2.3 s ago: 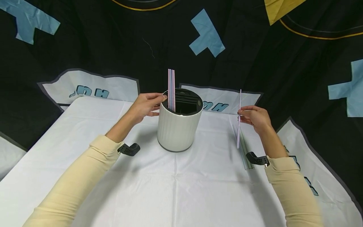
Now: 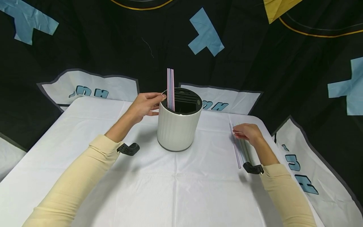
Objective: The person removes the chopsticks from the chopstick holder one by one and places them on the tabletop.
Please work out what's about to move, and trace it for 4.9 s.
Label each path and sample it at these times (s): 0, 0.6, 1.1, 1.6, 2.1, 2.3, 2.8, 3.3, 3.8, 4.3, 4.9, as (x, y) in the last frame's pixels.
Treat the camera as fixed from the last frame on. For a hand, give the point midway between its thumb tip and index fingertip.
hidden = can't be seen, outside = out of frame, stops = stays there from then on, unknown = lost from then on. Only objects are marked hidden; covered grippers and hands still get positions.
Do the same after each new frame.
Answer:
pink straw-like chopstick: (173, 91) (173, 91) (173, 91) (173, 91) (175, 91) (177, 90) (189, 83) (208, 73) (224, 83) (233, 107) (234, 129)
right hand: (235, 127) (212, 99) (186, 92) (175, 95) (176, 95) (178, 93) (190, 82) (214, 63) (229, 69) (235, 94) (234, 118)

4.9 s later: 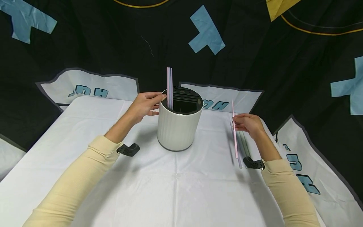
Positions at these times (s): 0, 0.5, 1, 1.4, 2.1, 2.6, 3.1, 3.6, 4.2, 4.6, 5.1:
pink straw-like chopstick: (235, 129) (234, 140) (233, 142) (233, 144) stops
purple straw-like chopstick: (172, 90) (172, 90) (172, 90) (172, 90) (172, 90) (172, 90) (172, 90) (172, 90) (173, 89) (182, 85) (201, 76)
right hand: (235, 118) (234, 128) (233, 131) (233, 132) (234, 133) (232, 114) (206, 91) (177, 91) (174, 93) (182, 85) (206, 66)

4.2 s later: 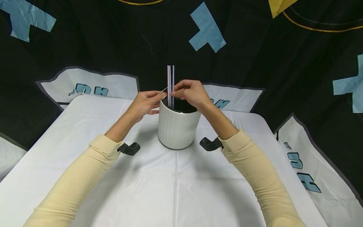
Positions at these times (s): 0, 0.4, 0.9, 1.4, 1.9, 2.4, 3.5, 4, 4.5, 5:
purple straw-like chopstick: (173, 88) (183, 83) (202, 74) (224, 76) (232, 105) (232, 128) (230, 145) stops
right hand: (174, 91) (183, 83) (207, 64) (231, 62) (234, 91) (233, 113) (229, 133) (229, 134) (230, 132) (222, 105)

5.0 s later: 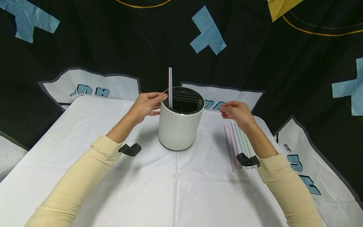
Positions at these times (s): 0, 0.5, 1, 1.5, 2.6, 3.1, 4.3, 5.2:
blue straw-like chopstick: (171, 88) (171, 88) (171, 89) (174, 87) (208, 77) (227, 88) (226, 139) (224, 146)
right hand: (222, 107) (191, 87) (172, 92) (175, 90) (216, 65) (236, 75) (228, 126) (225, 132)

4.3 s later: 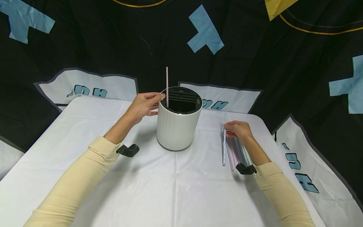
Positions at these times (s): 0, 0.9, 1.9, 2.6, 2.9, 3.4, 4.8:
blue straw-like chopstick: (224, 139) (222, 145) stops
pink straw-like chopstick: (167, 87) (167, 87) (167, 87) (167, 87) (167, 87) (167, 87) (176, 86)
right hand: (226, 125) (224, 132) (225, 132) (221, 97) (203, 86) (179, 87) (177, 87)

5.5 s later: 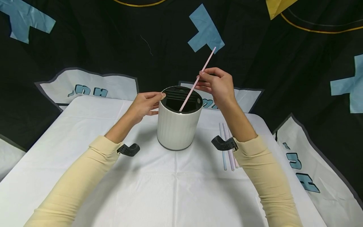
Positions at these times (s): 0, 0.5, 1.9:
pink straw-like chopstick: (198, 79) (219, 76) (219, 142)
right hand: (201, 72) (228, 62) (219, 129)

